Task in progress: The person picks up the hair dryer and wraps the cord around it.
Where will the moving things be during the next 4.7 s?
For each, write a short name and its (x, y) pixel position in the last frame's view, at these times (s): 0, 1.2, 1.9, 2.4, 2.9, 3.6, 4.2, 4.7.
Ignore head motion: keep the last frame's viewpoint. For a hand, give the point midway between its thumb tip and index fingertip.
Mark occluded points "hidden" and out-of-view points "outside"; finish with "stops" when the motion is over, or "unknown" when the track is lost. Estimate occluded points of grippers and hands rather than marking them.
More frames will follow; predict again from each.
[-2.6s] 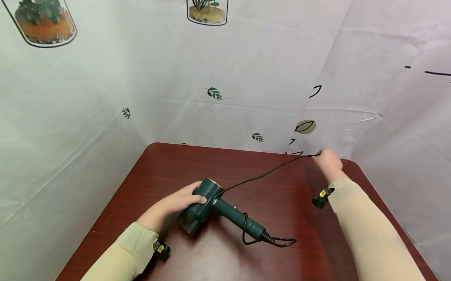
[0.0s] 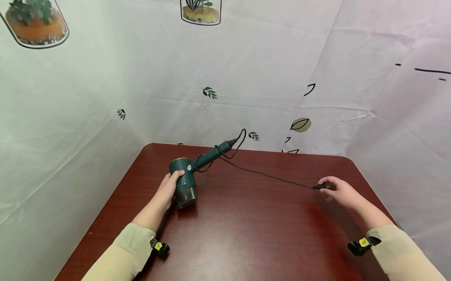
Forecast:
dark green hair dryer with cord: (190, 170) (179, 165) (179, 164) (188, 167) (201, 174) (211, 183) (218, 191) (221, 197)
left hand: (174, 172) (163, 169) (158, 168) (167, 168) (181, 171) (193, 177) (202, 183) (206, 188)
right hand: (319, 190) (315, 206) (317, 196) (298, 189) (262, 165) (231, 137) (248, 126) (259, 122)

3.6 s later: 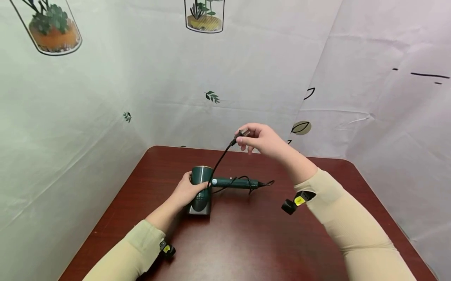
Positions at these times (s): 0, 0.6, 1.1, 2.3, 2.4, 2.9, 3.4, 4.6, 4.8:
dark green hair dryer with cord: (214, 183) (221, 191) (223, 197) (221, 201) (220, 201) (222, 205) (220, 205) (210, 183) (208, 181)
left hand: (196, 178) (205, 184) (209, 188) (206, 191) (207, 192) (209, 194) (208, 194) (195, 179) (192, 177)
right hand: (233, 138) (249, 128) (260, 125) (263, 141) (266, 141) (275, 144) (284, 151) (297, 175) (300, 179)

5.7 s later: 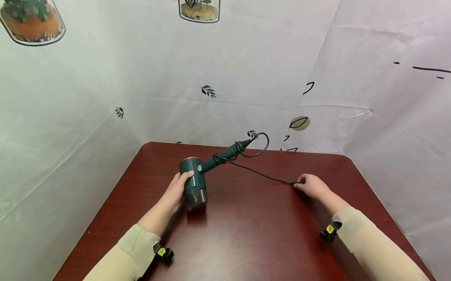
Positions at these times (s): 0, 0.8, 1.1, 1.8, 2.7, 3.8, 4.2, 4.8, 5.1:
dark green hair dryer with cord: (201, 171) (193, 165) (191, 164) (194, 166) (206, 177) (214, 192) (215, 195) (216, 197) (218, 199)
left hand: (185, 172) (173, 168) (171, 167) (174, 168) (186, 174) (197, 184) (200, 186) (200, 189) (202, 190)
right hand: (296, 187) (282, 193) (275, 207) (273, 219) (253, 159) (271, 126) (275, 124) (272, 139) (271, 142)

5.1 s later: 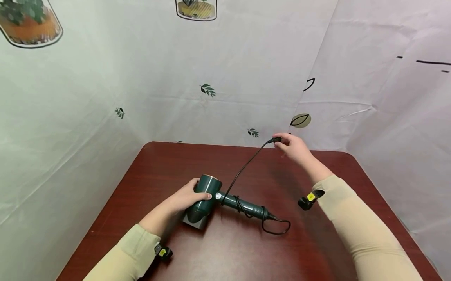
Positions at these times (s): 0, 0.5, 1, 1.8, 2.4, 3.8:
dark green hair dryer with cord: (218, 198) (220, 202) (219, 199) (219, 183) (209, 169) (209, 171)
left hand: (202, 189) (204, 192) (203, 189) (202, 178) (189, 170) (190, 170)
right hand: (271, 140) (274, 146) (276, 159) (284, 180) (277, 191) (233, 228)

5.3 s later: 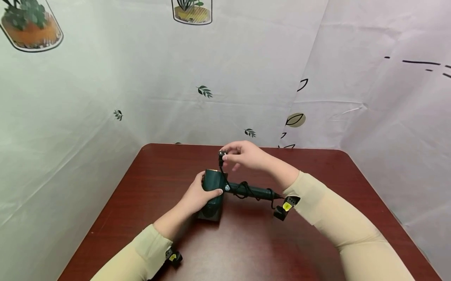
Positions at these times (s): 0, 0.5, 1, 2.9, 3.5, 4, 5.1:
dark green hair dryer with cord: (227, 190) (229, 194) (231, 200) (225, 180) (222, 172) (224, 172) (228, 172)
left hand: (210, 181) (212, 184) (216, 188) (207, 174) (205, 170) (207, 170) (211, 170)
right hand: (218, 156) (227, 153) (235, 160) unknown

